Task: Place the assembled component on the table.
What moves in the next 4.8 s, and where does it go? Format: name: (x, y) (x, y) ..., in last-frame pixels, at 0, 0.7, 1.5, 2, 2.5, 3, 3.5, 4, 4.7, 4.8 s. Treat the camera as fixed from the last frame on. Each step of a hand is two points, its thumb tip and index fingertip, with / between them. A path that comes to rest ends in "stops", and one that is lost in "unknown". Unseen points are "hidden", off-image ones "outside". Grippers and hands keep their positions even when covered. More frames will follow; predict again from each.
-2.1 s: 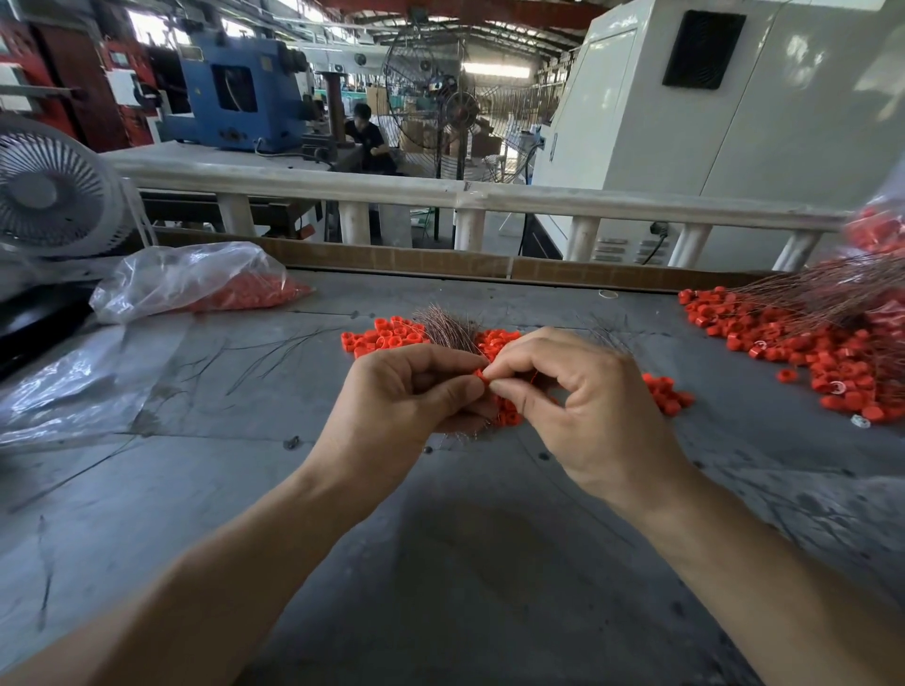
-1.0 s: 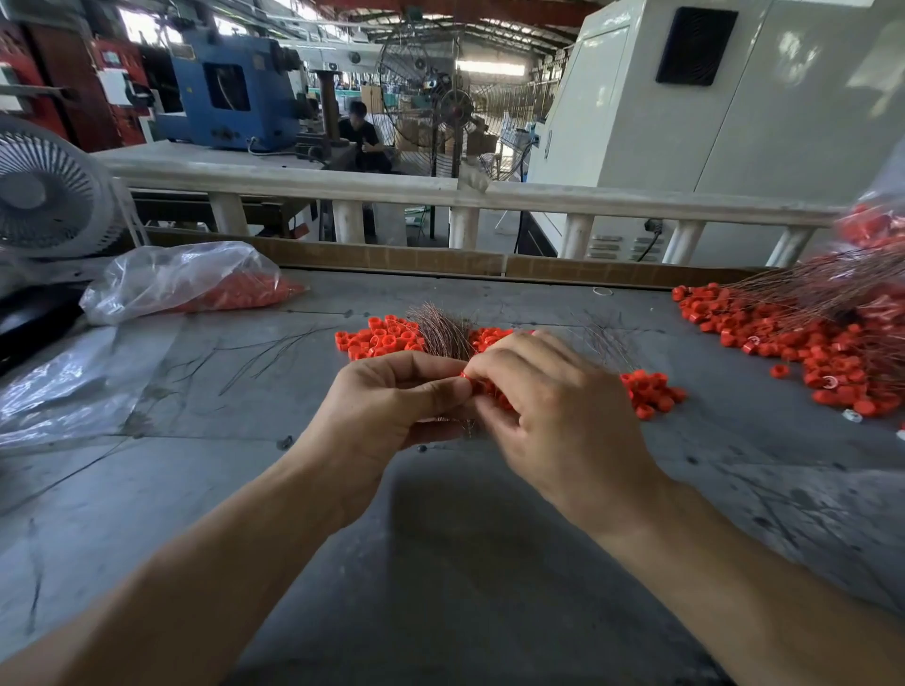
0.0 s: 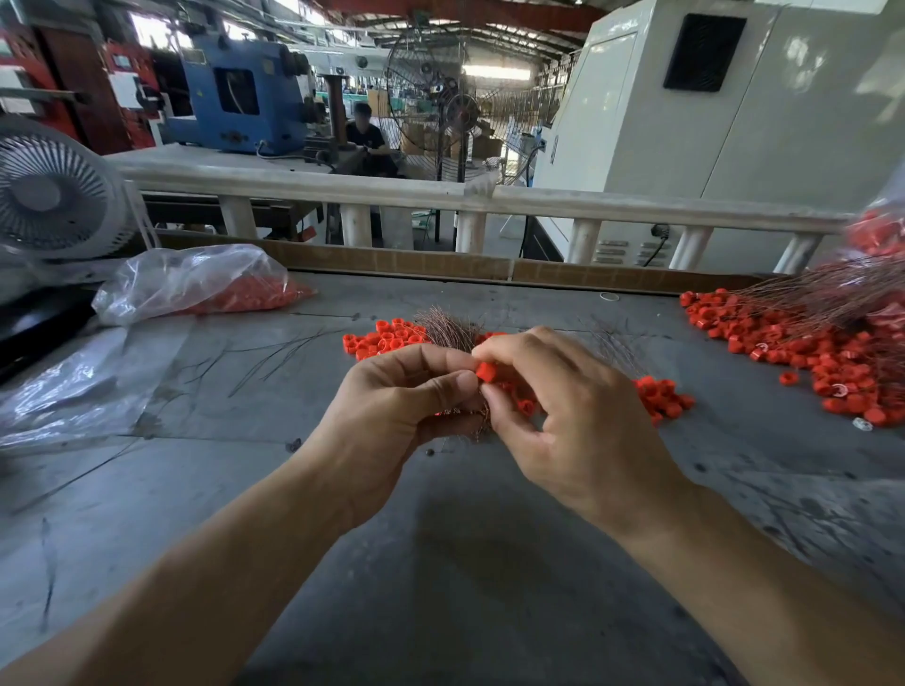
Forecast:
red plastic cap with copper wire: (485, 372) (476, 393) (505, 381) hidden hidden hidden hidden hidden hidden hidden
thin copper wire: hidden hidden hidden hidden hidden hidden (609, 316) (553, 362) (527, 371) (529, 371)
left hand: (471, 383)/(476, 377) (433, 355)/(451, 373) (391, 332)/(415, 363) (408, 367)/(421, 375) (443, 394)/(439, 390) (414, 384)/(421, 386) (371, 378)/(381, 380) (369, 372)/(380, 359) (394, 378)/(392, 383) (393, 376)/(391, 382)
right hand: (492, 380)/(484, 358) (483, 400)/(468, 385) (502, 389)/(495, 368) (640, 365)/(644, 374) (543, 380)/(536, 370) (500, 397)/(493, 393) (627, 283)/(618, 276) (562, 351)/(544, 337) (539, 359)/(525, 365) (542, 359)/(526, 364)

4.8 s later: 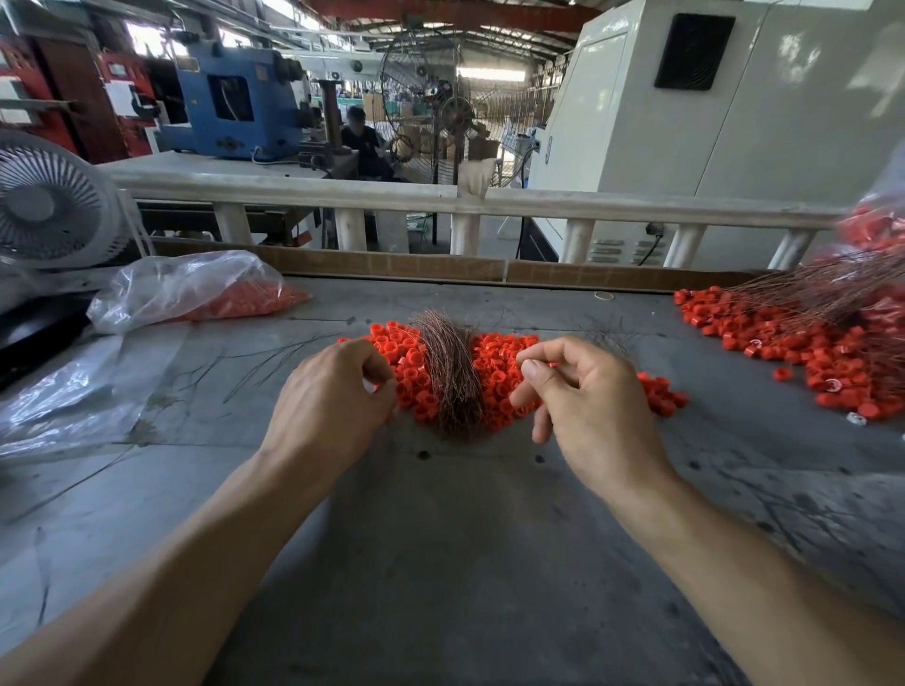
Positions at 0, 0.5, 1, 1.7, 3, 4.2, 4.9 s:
red plastic cap: hidden hidden (430, 352) (469, 366) (476, 361) (460, 353) (445, 353)
thin copper wire: (522, 372) (517, 378) (507, 367) (482, 371) (487, 368) (475, 364) (466, 373)
left hand: (388, 379)/(385, 385) (394, 386)/(388, 370) (428, 368)/(431, 349) (475, 390)/(477, 359) (454, 372)/(479, 347) (447, 359)/(461, 348) (433, 362)/(444, 353)
right hand: (535, 360)/(519, 365) (526, 368)/(519, 376) (516, 355)/(512, 364) (489, 371)/(485, 377) (493, 370)/(491, 381) (481, 375)/(465, 378) (511, 405)/(497, 384)

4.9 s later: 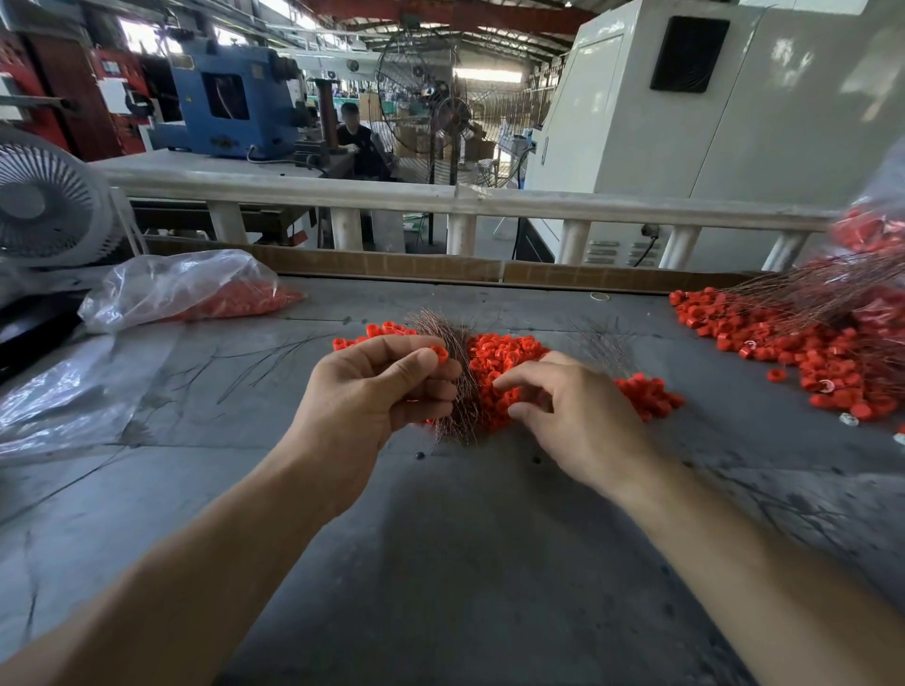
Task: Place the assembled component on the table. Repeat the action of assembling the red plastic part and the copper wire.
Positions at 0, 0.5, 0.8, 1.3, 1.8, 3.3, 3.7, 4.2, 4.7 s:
red plastic cap: (440, 354) (448, 364) (448, 366) (460, 376) (472, 381) (476, 373) (482, 378) (472, 374) (468, 383)
thin copper wire: (461, 373) (473, 380) (475, 382) (494, 383) (481, 375) (462, 390) (467, 395) (461, 392) (449, 390)
left hand: (428, 362)/(439, 354) (436, 370)/(447, 362) (436, 370)/(447, 365) (450, 378)/(461, 373) (457, 389)/(472, 378) (458, 376)/(480, 382) (461, 377)/(482, 381) (458, 383)/(471, 372) (444, 371)/(452, 370)
right hand: (507, 406)/(493, 384) (508, 403)/(503, 401) (519, 404)/(514, 406) (523, 374)/(513, 367) (483, 377)/(483, 367) (476, 379)/(485, 370) (490, 377)/(493, 381) (474, 386)/(472, 360) (466, 393)/(454, 366)

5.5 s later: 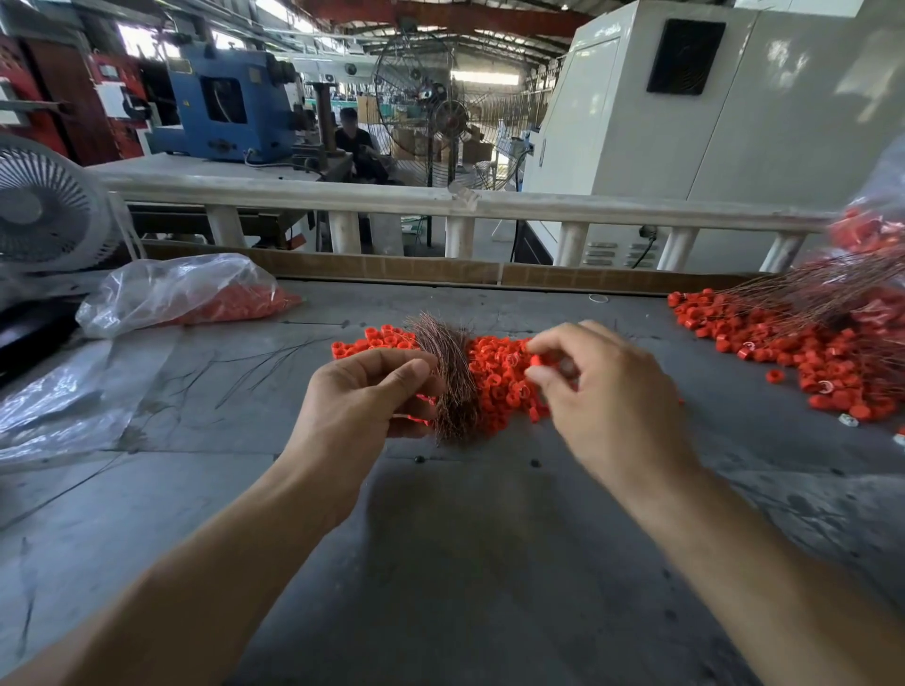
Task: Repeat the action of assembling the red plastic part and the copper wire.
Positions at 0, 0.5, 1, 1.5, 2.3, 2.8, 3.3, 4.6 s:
left hand: (418, 369)/(432, 368) (417, 380)/(434, 380) (424, 386)/(442, 386) (406, 383)/(426, 382) (370, 389)/(385, 379) (458, 398)/(428, 396) (451, 389)/(457, 388) (424, 410)/(410, 397)
right hand: (528, 370)/(529, 353) (612, 379)/(621, 374) (565, 396)/(562, 389) (572, 390)/(552, 366) (549, 391)/(534, 372) (497, 395)/(488, 378) (484, 398)/(471, 370) (536, 357)/(528, 356)

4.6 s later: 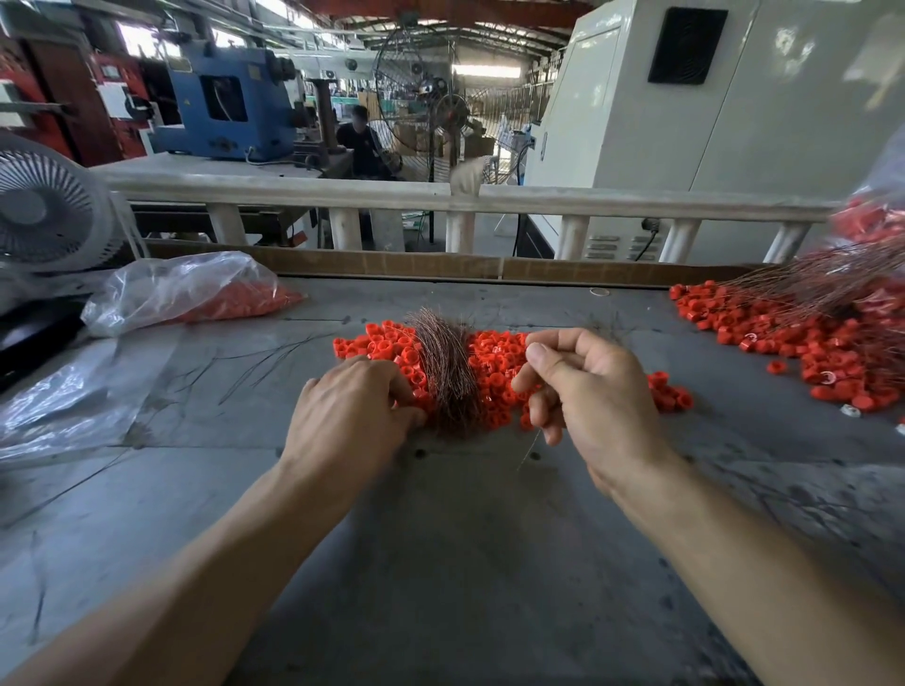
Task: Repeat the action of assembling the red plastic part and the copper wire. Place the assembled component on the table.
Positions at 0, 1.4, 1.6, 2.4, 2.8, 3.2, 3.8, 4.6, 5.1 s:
thin copper wire: (542, 421) (474, 374) (476, 373) (473, 373) (482, 368) (484, 384) (482, 376) (471, 385) (459, 391)
left hand: (424, 404)/(410, 391) (448, 378)/(474, 355) (449, 378)/(472, 357) (440, 364)/(459, 352) (438, 356)/(456, 348) (438, 363)/(452, 356) (450, 378)/(466, 369) (459, 387)/(472, 375) (457, 379)/(472, 374)
right hand: (535, 350)/(526, 348) (479, 374)/(473, 379) (479, 373)/(474, 378) (485, 383)/(464, 374) (501, 373)/(490, 361) (520, 408)/(529, 407) (491, 380)/(490, 376) (478, 387)/(476, 380) (467, 387)/(466, 366)

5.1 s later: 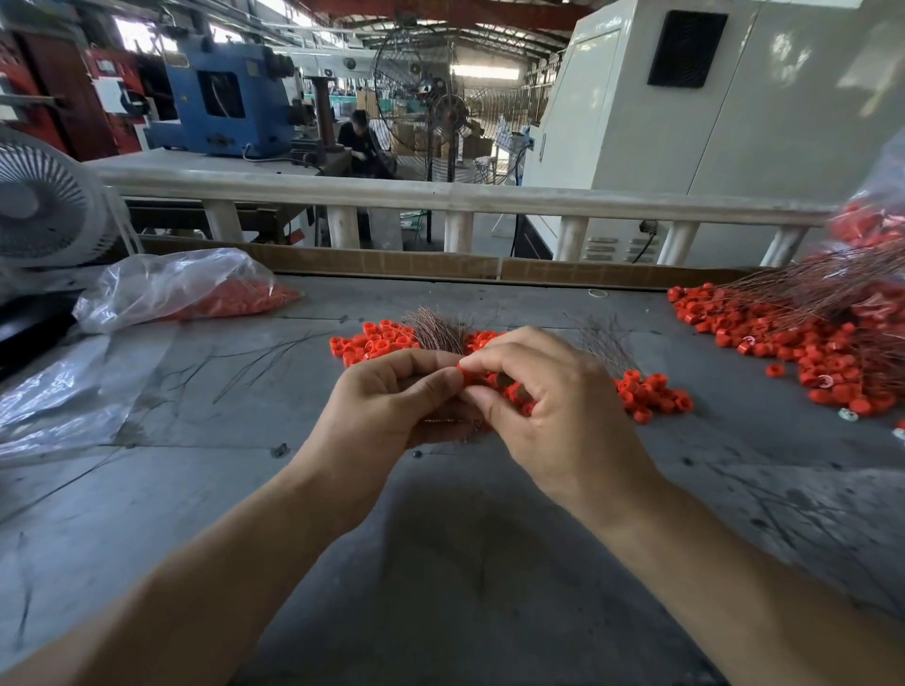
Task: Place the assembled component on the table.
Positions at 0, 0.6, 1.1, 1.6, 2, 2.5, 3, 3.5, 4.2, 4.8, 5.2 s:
left hand: (456, 379)/(471, 374) (459, 376)/(482, 380) (463, 378)/(478, 388) (464, 380)/(485, 392) (457, 374)/(471, 373) (441, 370)/(449, 370) (418, 355)/(429, 363) (408, 373)/(428, 370) (447, 416)/(429, 412) (446, 395)/(440, 388) (445, 379)/(454, 377)
right hand: (467, 388)/(465, 367) (479, 374)/(491, 375) (476, 383)/(479, 373) (486, 376)/(496, 381) (466, 386)/(466, 359) (463, 393)/(459, 370) (472, 399)/(470, 384) (638, 363)/(648, 374) (475, 403)/(475, 382) (473, 384)/(478, 387) (469, 392)/(475, 394)

